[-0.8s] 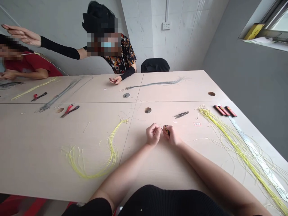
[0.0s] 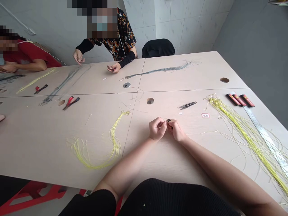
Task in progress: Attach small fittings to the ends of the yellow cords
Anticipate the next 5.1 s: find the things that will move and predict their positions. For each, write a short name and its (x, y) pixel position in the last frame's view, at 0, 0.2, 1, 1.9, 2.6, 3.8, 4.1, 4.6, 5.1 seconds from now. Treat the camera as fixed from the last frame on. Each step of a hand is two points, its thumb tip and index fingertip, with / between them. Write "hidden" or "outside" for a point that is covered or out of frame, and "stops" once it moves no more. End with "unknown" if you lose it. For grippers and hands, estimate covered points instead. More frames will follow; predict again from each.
yellow and black lighter: (169, 123) (169, 123) (169, 122) (169, 122) (169, 123) (178, 120) stops
right hand: (166, 121)/(173, 128) (166, 122)/(172, 129) (167, 119)/(172, 128) (166, 120)/(171, 129) (167, 121)/(173, 128) (168, 119)/(167, 119) (167, 120)/(166, 120) (167, 119)/(168, 121) (168, 119)/(169, 119)

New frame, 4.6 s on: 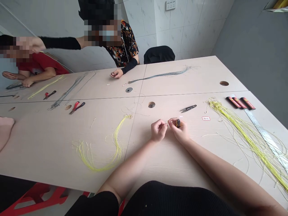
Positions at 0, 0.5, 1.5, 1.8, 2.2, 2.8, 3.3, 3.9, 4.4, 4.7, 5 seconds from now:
right hand: (168, 122)/(169, 124) (169, 122)/(170, 122) (169, 122)/(168, 123) (168, 124)/(167, 124) (168, 124)/(167, 125) (168, 124)/(167, 125) (168, 124)/(167, 126) (167, 122)/(166, 124) (165, 121)/(165, 123) (169, 120)/(171, 123) (174, 119)/(173, 126)

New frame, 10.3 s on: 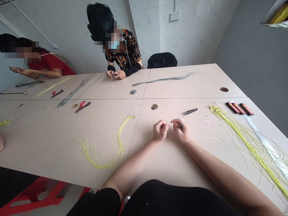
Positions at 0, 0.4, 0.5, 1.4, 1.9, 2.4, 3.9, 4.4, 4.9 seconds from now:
right hand: (174, 123)/(171, 123) (173, 121)/(171, 124) (173, 121)/(171, 124) (172, 122)/(174, 127) (172, 121)/(176, 128) (175, 119)/(177, 128) (174, 125)/(172, 128) (175, 119)/(174, 129) (174, 119)/(175, 129)

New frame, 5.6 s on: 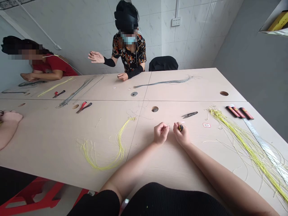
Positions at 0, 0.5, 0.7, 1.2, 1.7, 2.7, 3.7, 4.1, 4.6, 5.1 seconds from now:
right hand: (173, 123)/(177, 132) (172, 124)/(177, 131) (171, 125)/(175, 131) (171, 125)/(174, 130) (170, 125)/(172, 127) (173, 123)/(172, 131) (171, 127)/(173, 133) (170, 125)/(172, 133) (170, 125)/(172, 133) (170, 124)/(175, 134)

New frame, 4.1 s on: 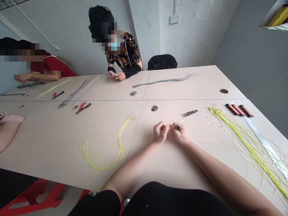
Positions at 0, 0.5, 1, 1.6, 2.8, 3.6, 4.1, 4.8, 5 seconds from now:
right hand: (170, 124)/(171, 132) (169, 124)/(172, 132) (170, 123)/(174, 133) (171, 122)/(172, 125) (170, 123)/(174, 126) (170, 123)/(171, 125) stops

